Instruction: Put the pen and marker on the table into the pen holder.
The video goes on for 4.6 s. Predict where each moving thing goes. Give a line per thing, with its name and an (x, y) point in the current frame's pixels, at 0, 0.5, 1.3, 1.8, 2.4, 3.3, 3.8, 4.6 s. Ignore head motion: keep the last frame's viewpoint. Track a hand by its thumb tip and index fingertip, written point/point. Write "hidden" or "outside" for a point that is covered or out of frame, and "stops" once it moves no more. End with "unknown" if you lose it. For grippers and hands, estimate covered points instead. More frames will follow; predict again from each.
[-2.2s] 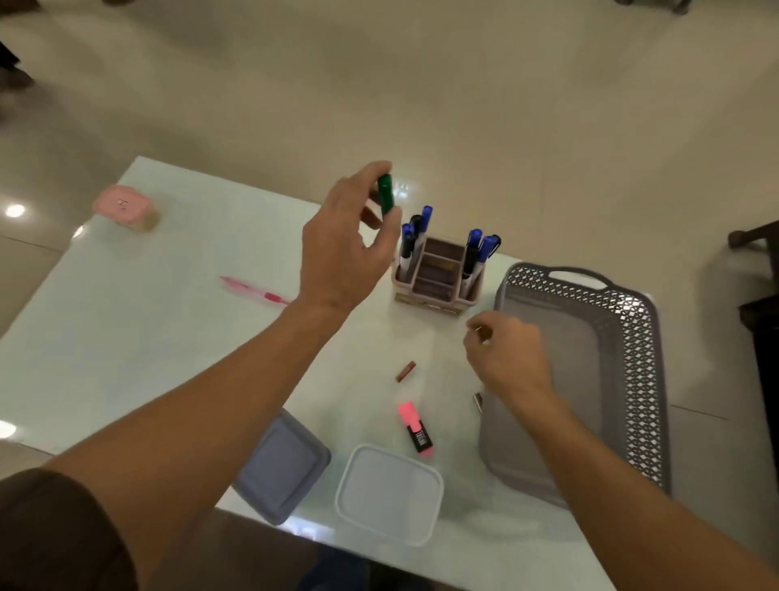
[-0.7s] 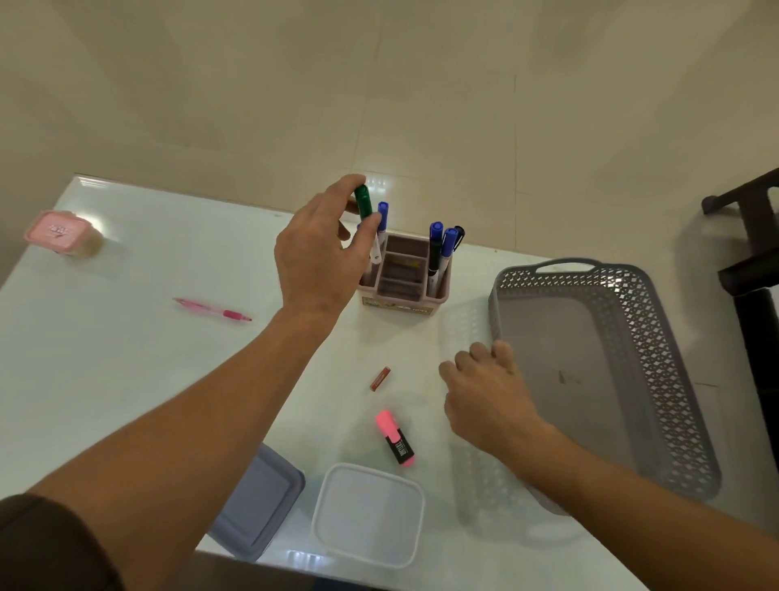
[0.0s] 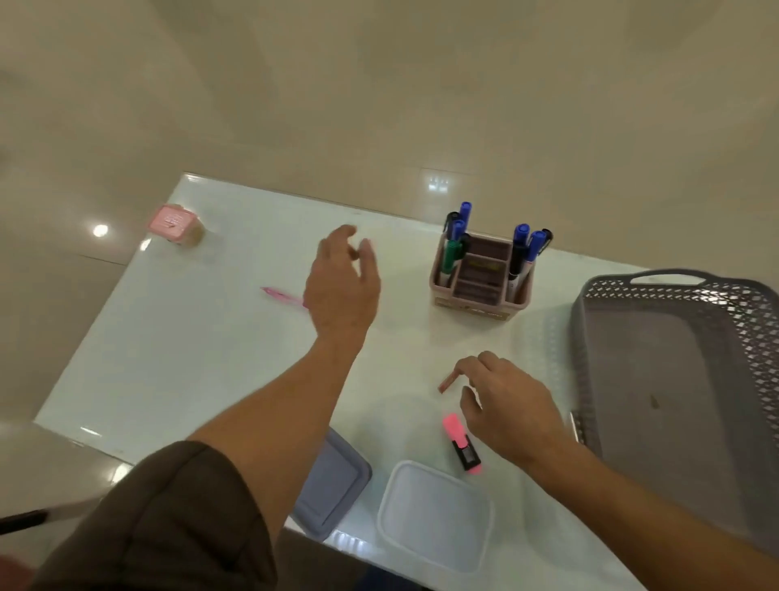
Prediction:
pink pen: (286, 297) (307, 304) (529, 207) (491, 232) (506, 236) stops
pink and black highlighter: (463, 444) (463, 444) (463, 444) (463, 444) (463, 444) (506, 276) (478, 267) (472, 273)
left hand: (363, 242)/(351, 231) (286, 311)/(290, 303) (406, 249)/(397, 230) (389, 278)/(388, 272) (453, 375)/(439, 368) (440, 380)/(431, 373) (438, 380)/(430, 370) (401, 268)/(406, 271)
right hand: (469, 390)/(458, 376) (413, 354)/(406, 341) (543, 189)/(546, 190) (489, 222)/(501, 209) (472, 444)/(487, 437) (519, 271)/(523, 257) (488, 259)/(492, 255) (554, 288)/(553, 279)

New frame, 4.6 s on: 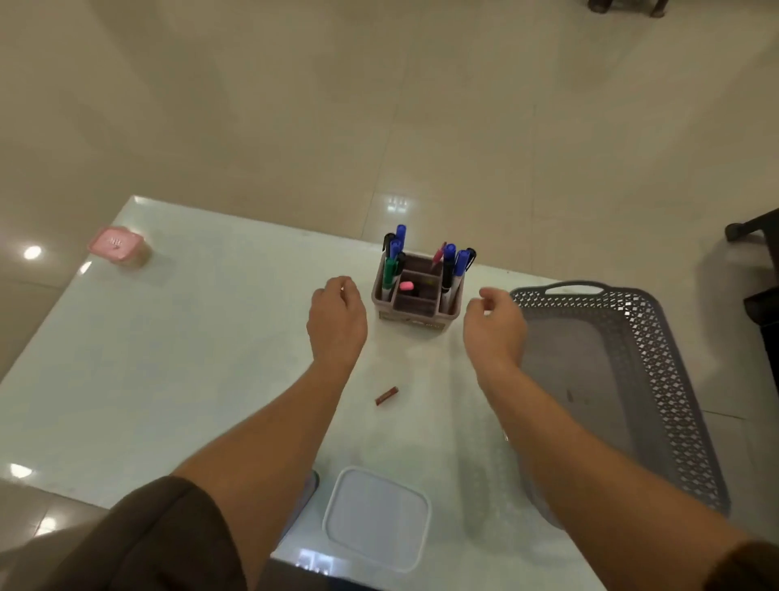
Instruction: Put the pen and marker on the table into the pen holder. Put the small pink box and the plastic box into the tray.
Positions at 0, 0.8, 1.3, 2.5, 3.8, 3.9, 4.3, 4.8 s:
green-capped marker: (388, 277) (426, 246) (582, 314) (549, 315) hidden hidden hidden hidden
pink pen: (438, 256) (481, 220) (638, 281) (586, 286) hidden hidden hidden hidden
pink and black highlighter: (410, 288) (445, 258) (611, 324) (559, 321) hidden hidden hidden hidden
brown pen holder with markers: (419, 291) (453, 266) (605, 326) (566, 322) stops
left hand: (345, 284)/(351, 287) (416, 240)/(412, 259) (565, 312)/(554, 329) (542, 312)/(532, 329) (264, 290)/(270, 295) (218, 286)/(223, 289) (90, 251)/(71, 254) (106, 245)/(116, 244)
right hand: (479, 299)/(480, 291) (504, 269)/(500, 277) (670, 332)/(660, 326) (618, 317)/(614, 313) (360, 301)/(353, 299) (317, 297)/(310, 292) (201, 266)/(196, 260) (146, 254)/(173, 245)

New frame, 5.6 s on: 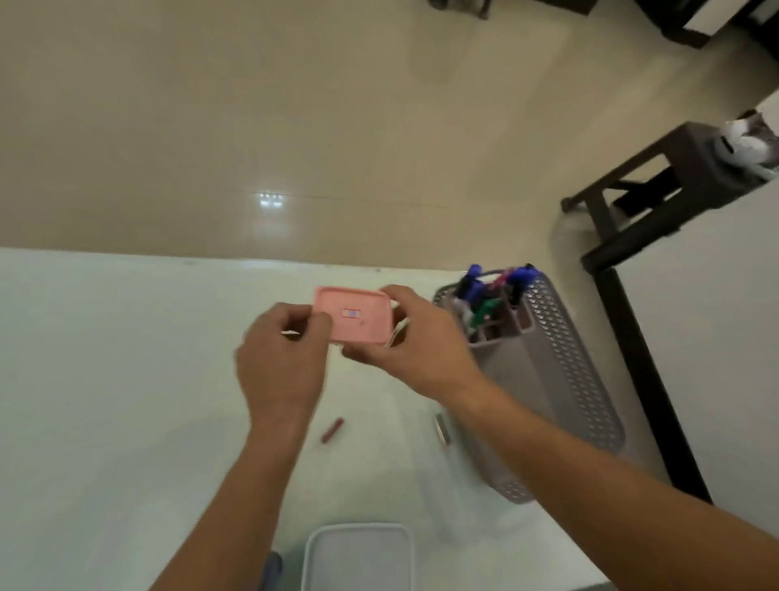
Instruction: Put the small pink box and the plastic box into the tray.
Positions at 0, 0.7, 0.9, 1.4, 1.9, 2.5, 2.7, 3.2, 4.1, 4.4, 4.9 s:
small pink box: (353, 316) (575, 361) (549, 337) (535, 311) (529, 307) stops
plastic box with white lid: (358, 559) (358, 559) (358, 559) (358, 559) (358, 559) (358, 559) (360, 570) (400, 494) (519, 378) (490, 370) (503, 382)
blue-gray square lid: (271, 570) (271, 570) (271, 570) (271, 570) (271, 570) (271, 570) (271, 570) (271, 570) (271, 570) (271, 570) outside
left hand: (319, 317)/(322, 317) (567, 363)/(555, 361) (537, 368)/(541, 378) (529, 348)/(528, 336) (528, 380)/(525, 355) (305, 509)/(296, 493) outside/(290, 579) (356, 507)/(346, 500) (515, 402)/(507, 405) (484, 408)/(464, 391) (176, 587)/outside
right hand: (345, 352)/(371, 308) (557, 365)/(579, 380) (533, 342)/(554, 355) (533, 328)/(529, 332) (528, 324)/(525, 329) (423, 519)/(421, 496) (387, 554)/(399, 538) (447, 468)/(442, 462) (539, 355)/(534, 349) (520, 351)/(518, 347) (340, 523)/(331, 509)

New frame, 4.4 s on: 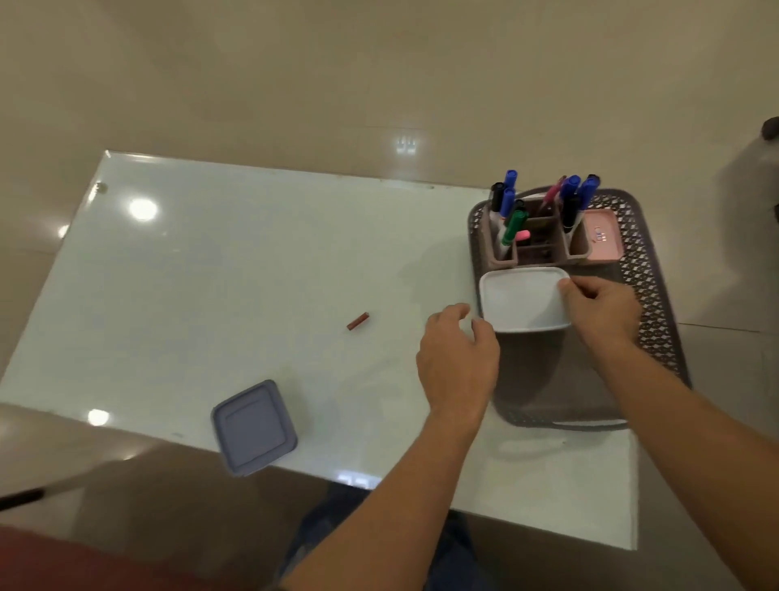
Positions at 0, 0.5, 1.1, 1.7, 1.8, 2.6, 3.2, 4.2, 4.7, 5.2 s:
blue-gray square lid: (253, 426) (265, 421) (294, 364) (508, 225) (532, 210) (550, 249) (643, 235) (366, 131) (327, 143) (330, 146)
clear square plastic container: (257, 429) (269, 424) (295, 367) (504, 235) (527, 222) (544, 258) (491, 284) (326, 200) (290, 208) (291, 211)
small red battery: (358, 320) (358, 320) (358, 320) (358, 320) (358, 320) (358, 320) (358, 320) (358, 320) (358, 320) (364, 291)
left hand: (474, 316)/(463, 301) (220, 387)/(206, 387) (253, 340)/(266, 347) (432, 181)/(553, 178) (448, 181)/(581, 176) (511, 200)/(583, 201) (436, 238)/(529, 238) (271, 174)/(367, 161) (235, 181)/(329, 179) (254, 182)/(323, 187)
right hand: (562, 282)/(568, 280) (325, 379)/(325, 370) (331, 345)/(338, 335) (522, 212)/(554, 191) (503, 240)/(580, 171) (513, 283)/(580, 189) (681, 198)/(653, 194) (447, 349)/(446, 341) (408, 341)/(397, 326) (371, 334)/(362, 336)

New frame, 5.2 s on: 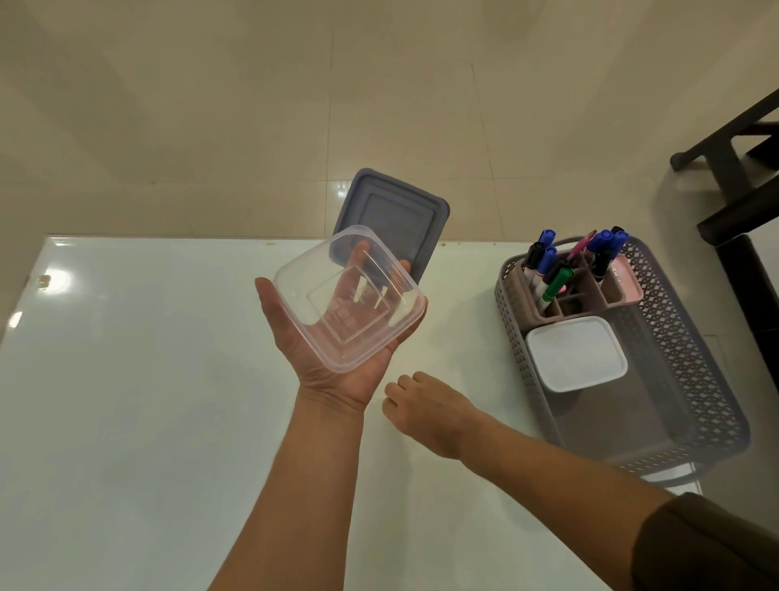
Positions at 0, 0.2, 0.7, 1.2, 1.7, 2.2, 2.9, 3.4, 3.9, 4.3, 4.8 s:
blue-gray square lid: (391, 225) (413, 227) (537, 240) (553, 233) (590, 246) (675, 300) (714, 322) (756, 327) (764, 322) (768, 310) (758, 359)
clear square plastic container: (349, 299) (372, 297) (461, 319) (484, 321) (535, 330) (620, 330) (701, 325) (711, 308) (758, 317) (765, 312) (759, 364)
small red battery: (424, 374) (436, 360) (473, 314) (472, 347) (500, 352) hidden hidden hidden hidden hidden hidden
silver battery: hidden hidden hidden (512, 298) (570, 313) hidden hidden hidden hidden hidden hidden
left hand: (302, 271)/(374, 265) (313, 269)/(397, 255) (430, 274)/(505, 264) (435, 285)/(525, 271) (486, 282)/(551, 282) (578, 276)/(654, 265) (641, 277)/(725, 266) (662, 278)/(745, 266) (682, 285)/(778, 283) (691, 284)/outside (689, 324)/(766, 319)
right hand: (422, 412)/(414, 416) (440, 396)/(428, 388) (479, 315)/(475, 318) (496, 298)/(488, 262) (642, 210)/(643, 200) (768, 272)/(753, 265) outside (776, 317)/outside (762, 355)/outside (757, 336)/outside (762, 373)/outside

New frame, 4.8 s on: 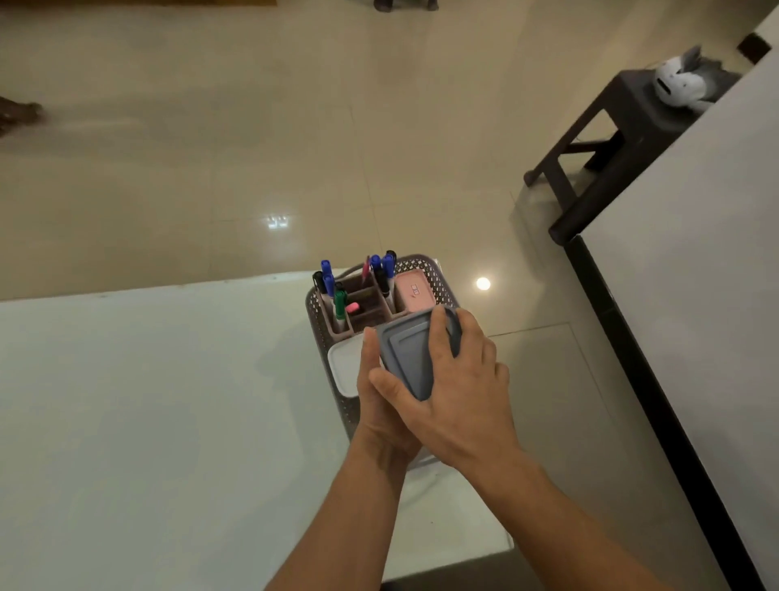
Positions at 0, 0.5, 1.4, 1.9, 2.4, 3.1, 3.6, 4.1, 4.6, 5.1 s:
blue-gray square lid: (417, 352) (429, 390) (445, 391) (452, 389) (447, 367) (439, 355) (437, 347) (437, 347) (437, 347) hidden
clear square plastic container: (417, 356) (429, 395) (445, 394) (451, 393) (446, 371) (438, 359) (438, 350) (438, 350) (438, 350) hidden
left hand: (378, 332)/(435, 320) (408, 366)/(448, 359) (408, 354)/(425, 367) (428, 396)/(440, 400) (436, 388)/(435, 389) (438, 430)/(431, 421) (431, 403)/(427, 402) (437, 371)/(428, 391) (427, 430)/(403, 459) unknown
right hand: (385, 365)/(439, 302) (449, 356)/(461, 340) (477, 348)/(456, 359) (475, 356)/(476, 368) (468, 418)/(468, 382) (448, 386)/(456, 362) (459, 381)/(452, 357) (480, 344)/(466, 333) (412, 240)/(399, 233) unknown

